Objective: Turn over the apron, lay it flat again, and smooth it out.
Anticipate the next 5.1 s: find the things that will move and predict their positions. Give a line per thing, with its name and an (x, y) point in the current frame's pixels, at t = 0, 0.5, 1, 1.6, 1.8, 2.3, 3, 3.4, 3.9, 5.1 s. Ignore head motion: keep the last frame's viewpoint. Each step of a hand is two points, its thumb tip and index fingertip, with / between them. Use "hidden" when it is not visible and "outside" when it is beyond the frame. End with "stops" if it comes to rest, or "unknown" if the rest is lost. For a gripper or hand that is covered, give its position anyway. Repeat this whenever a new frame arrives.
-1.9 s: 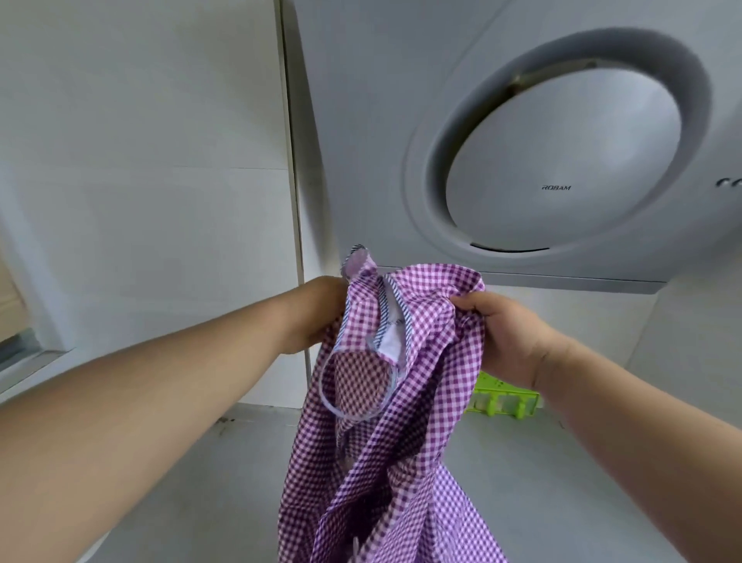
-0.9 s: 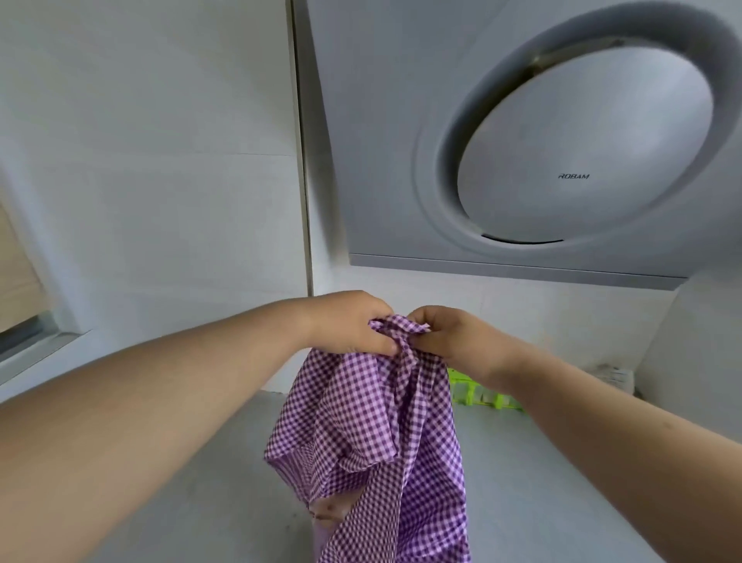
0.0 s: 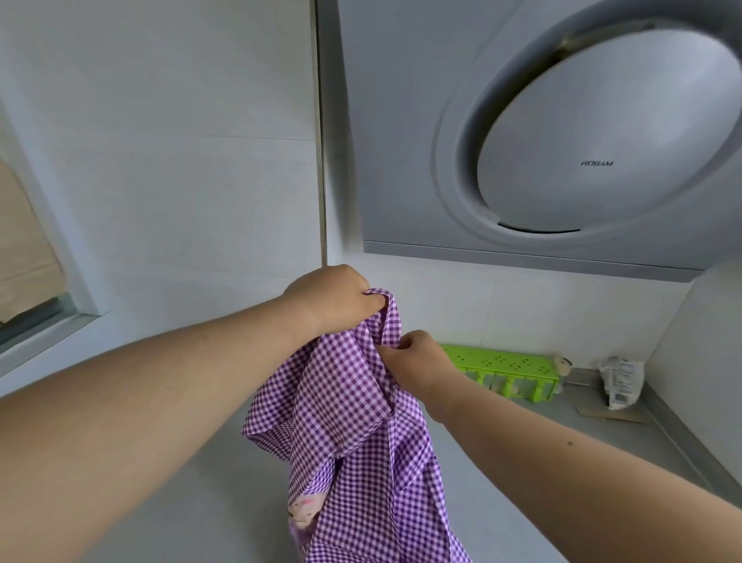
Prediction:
purple gingham apron with sleeves: (354, 447) (270, 479) (321, 497) (423, 480) (455, 485) (540, 482) (519, 508) (518, 491) (507, 496) (497, 487)
left hand: (379, 292)/(349, 309) (290, 311)/(254, 326) (328, 326)/(295, 340) (426, 349)/(408, 359) (448, 356)/(433, 365) (508, 373)/(494, 381) (466, 393)/(458, 387) (452, 377)/(442, 378) (432, 429)/(407, 407) (378, 463)/(356, 465)
right hand: (376, 347)/(396, 359) (308, 442)/(282, 429) (425, 493)/(429, 480) (605, 485)/(605, 488) (644, 494)/(638, 494) (685, 443)/(692, 441) (530, 490)/(545, 465) (539, 468)/(548, 438) (488, 475)/(523, 442) (479, 470)/(521, 445)

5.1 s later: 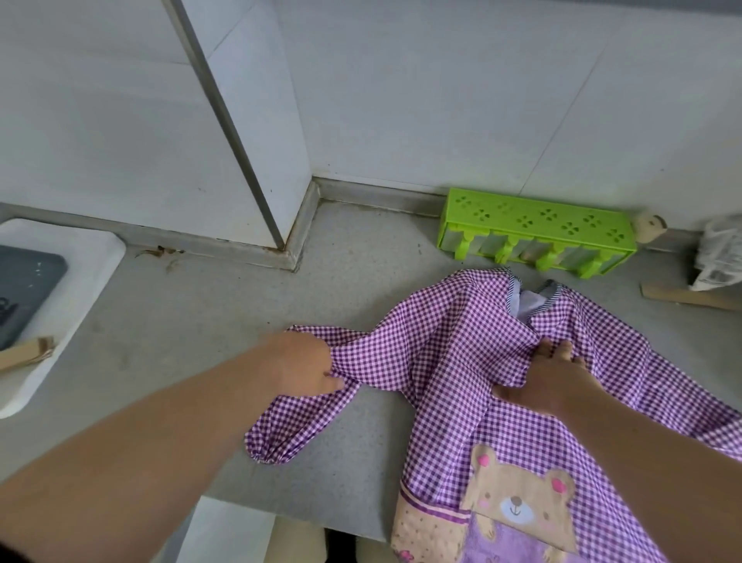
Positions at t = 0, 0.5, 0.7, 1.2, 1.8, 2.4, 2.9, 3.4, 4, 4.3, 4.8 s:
purple gingham apron with sleeves: (504, 412) (506, 413) (504, 415) (501, 411) (499, 410) (493, 411) (491, 407) (489, 401) (493, 406) (489, 409) (496, 403)
left hand: (342, 375)/(309, 379) (316, 385)/(334, 363) (268, 394)/(273, 373) (296, 373)/(306, 353) (298, 351)/(292, 351) (296, 325)/(285, 336) (292, 350)/(283, 335) (258, 399)/(282, 344) (269, 375)/(285, 359) (255, 387)/(259, 351) (396, 401)/(394, 409)

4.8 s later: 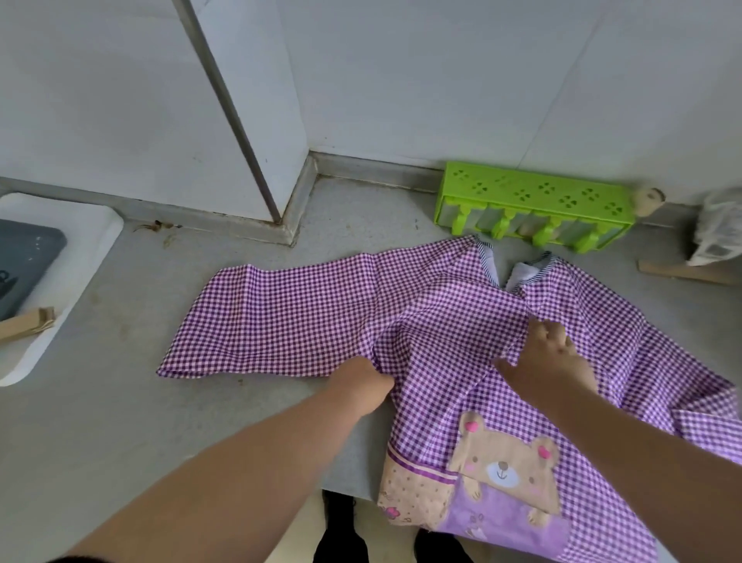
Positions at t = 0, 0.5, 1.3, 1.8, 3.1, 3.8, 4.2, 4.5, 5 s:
purple gingham apron with sleeves: (487, 371) (497, 368) (496, 360) (510, 363) (481, 389) (475, 378) (467, 368) (461, 370) (464, 377)
left hand: (389, 371)/(387, 378) (406, 377)/(402, 382) (409, 410)/(406, 409) (427, 410)/(420, 423) (390, 528)/(383, 478) (326, 422)/(339, 364) (303, 354)/(276, 319) (361, 417)/(328, 416) (335, 556)/(328, 535)
right hand: (487, 355)/(539, 313) (474, 393)/(522, 326) (472, 414)/(503, 335) (466, 470)/(489, 372) (463, 474)/(486, 367) (464, 466)/(486, 363) (466, 458)/(488, 359) (463, 435)/(480, 351) (457, 432)/(469, 361)

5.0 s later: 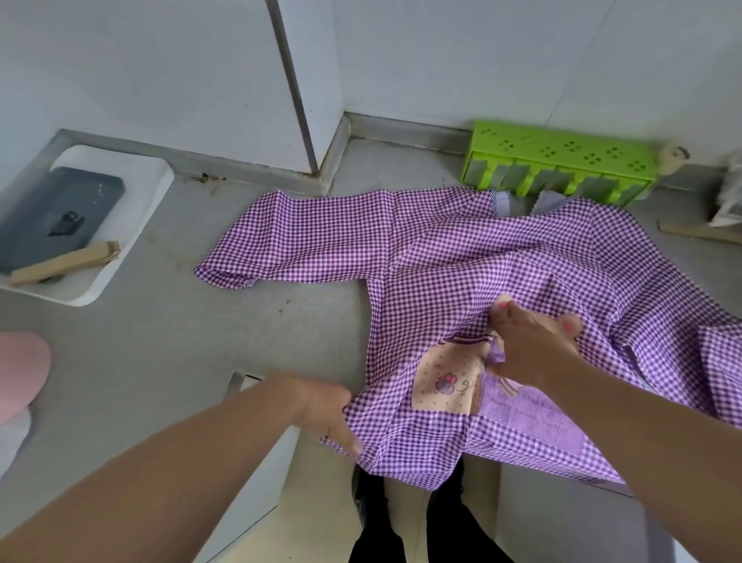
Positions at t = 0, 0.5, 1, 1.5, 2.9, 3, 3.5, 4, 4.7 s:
purple gingham apron with sleeves: (487, 308) (477, 313) (477, 309) (463, 298) (473, 293) (474, 292) (476, 298) (489, 306) (468, 304)
left hand: (366, 449)/(359, 438) (320, 454)/(300, 475) (382, 326)/(384, 279) (350, 283)/(336, 257) (469, 388)/(477, 307) (468, 389)/(477, 307) (471, 390)/(479, 307) (464, 366)/(472, 300) (420, 289)/(424, 239)
right hand: (478, 359)/(491, 301) (480, 361)/(488, 309) (478, 372)/(491, 306) (474, 381)/(465, 317) (593, 418)/(593, 414) (592, 415)/(593, 411) (654, 403)/(641, 388) (580, 345)/(620, 302) (495, 312)/(504, 271)

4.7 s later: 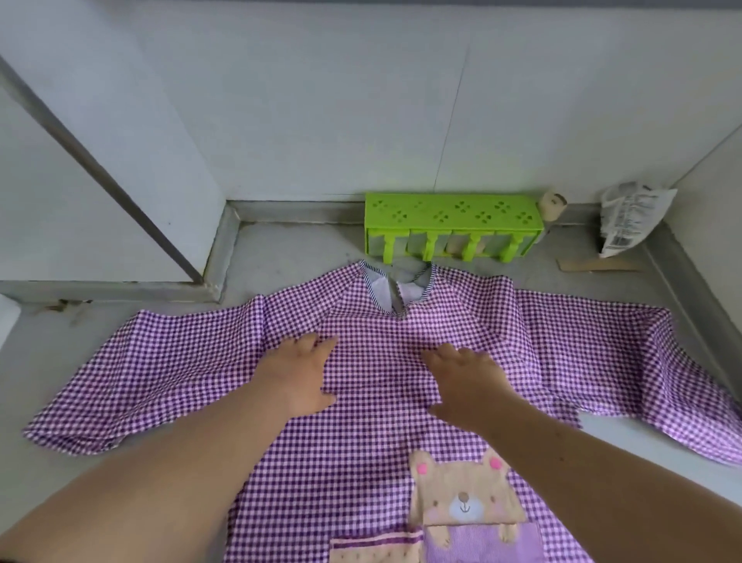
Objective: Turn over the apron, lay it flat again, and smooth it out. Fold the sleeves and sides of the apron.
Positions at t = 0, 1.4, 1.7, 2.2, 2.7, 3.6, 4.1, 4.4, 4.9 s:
purple gingham apron with sleeves: (394, 400) (382, 393) (384, 394) (382, 386) (388, 386) (350, 398) (343, 396) (328, 401) (337, 400)
left hand: (339, 394)/(335, 331) (330, 412)/(325, 338) (330, 411)/(325, 338) (331, 411)/(324, 338) (321, 383)/(315, 321) (123, 438)/(104, 360) (91, 413)/(54, 385) (33, 379)/(36, 373) (224, 409)/(232, 390)
right hand: (423, 406)/(425, 353) (362, 305)/(370, 289) (396, 274)/(400, 266) (386, 318)/(413, 279) (324, 388)/(348, 326) (299, 392)/(326, 317) (287, 391)/(317, 315) (286, 389)/(315, 313) (306, 353)/(326, 338)

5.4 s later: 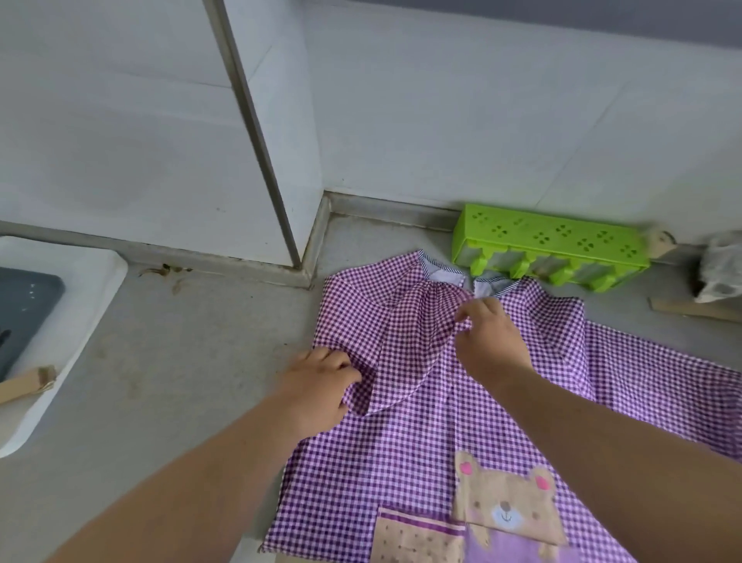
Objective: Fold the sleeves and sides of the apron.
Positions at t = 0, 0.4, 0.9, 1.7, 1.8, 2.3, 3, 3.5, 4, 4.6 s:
purple gingham apron with sleeves: (446, 406) (446, 407) (469, 406) (466, 411) (467, 410) (469, 411) (502, 418) (537, 423) (472, 414) (465, 418)
left hand: (352, 396)/(365, 364) (363, 408)/(381, 376) (367, 405)/(377, 370) (373, 408)/(360, 341) (371, 410)/(358, 339) (450, 406)/(446, 341) (516, 424)/(534, 386) (526, 405)/(539, 366) (390, 359)/(381, 347) (419, 321)/(414, 317)
right hand: (467, 335)/(454, 321) (422, 355)/(414, 351) (525, 368)/(546, 374) (519, 395)/(524, 357) (519, 395)/(532, 349) (613, 399)/(614, 377) outside outside (519, 408)/(485, 394) (492, 438)/(468, 408)

